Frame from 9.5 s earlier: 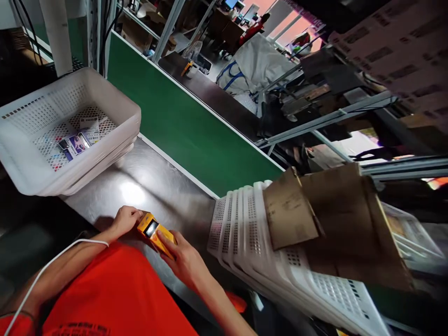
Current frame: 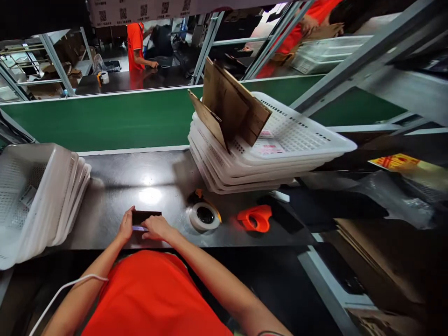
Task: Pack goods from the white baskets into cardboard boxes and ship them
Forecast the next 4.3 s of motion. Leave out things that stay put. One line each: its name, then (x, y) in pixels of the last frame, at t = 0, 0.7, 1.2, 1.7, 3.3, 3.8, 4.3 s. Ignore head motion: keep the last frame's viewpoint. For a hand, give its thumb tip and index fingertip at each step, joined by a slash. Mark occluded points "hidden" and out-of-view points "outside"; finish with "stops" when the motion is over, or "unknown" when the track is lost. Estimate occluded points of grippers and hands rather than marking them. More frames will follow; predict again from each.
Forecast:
purple and white retail pack: (140, 228) (138, 223) (140, 214) (146, 219) (146, 219) (144, 223) (151, 222)
right hand: (144, 236)/(144, 230) (147, 228)/(139, 221) (149, 217)/(143, 213) (164, 208)/(157, 205) (153, 225)/(151, 221) (147, 223)/(142, 221) (165, 224)/(167, 214)

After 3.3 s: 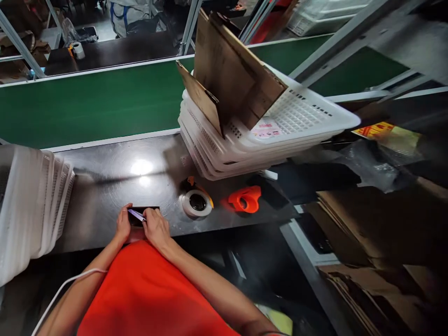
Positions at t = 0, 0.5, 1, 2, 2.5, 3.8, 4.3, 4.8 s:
small brown cardboard box: (142, 222) (143, 224) (145, 222) (141, 222) (145, 223) (144, 224) (131, 229) hidden
yellow tape dispenser: (196, 202) (196, 202) (196, 202) (196, 202) (196, 202) (190, 208) (144, 224) (144, 228)
left hand: (123, 207)/(132, 205) (125, 205)/(134, 206) (123, 207)/(128, 208) (131, 215)/(133, 218) (143, 219)/(140, 218) (133, 224)/(138, 211) (131, 223)/(134, 214) unknown
right hand: (145, 222)/(143, 217) (139, 220)/(134, 218) (158, 219)/(159, 208) (145, 224)/(143, 225) (157, 236)/(152, 219) (194, 206)/(197, 197) (156, 231)/(143, 221) (155, 239)/(141, 225)

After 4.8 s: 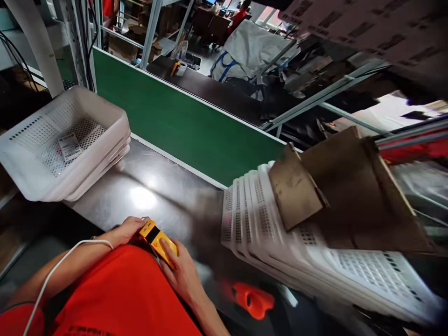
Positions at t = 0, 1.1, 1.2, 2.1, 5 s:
small brown cardboard box: hidden (138, 236) (139, 235) (148, 234) (166, 211)
yellow tape dispenser: (158, 242) (154, 241) (157, 240) (201, 280) (238, 285)
white shipping label: (69, 147) (69, 147) (69, 147) hidden (148, 236)
right hand: (164, 260)/(159, 239) (163, 255)/(158, 236) (163, 255)/(158, 237) (194, 301)/(185, 274) (162, 220)/(158, 218)

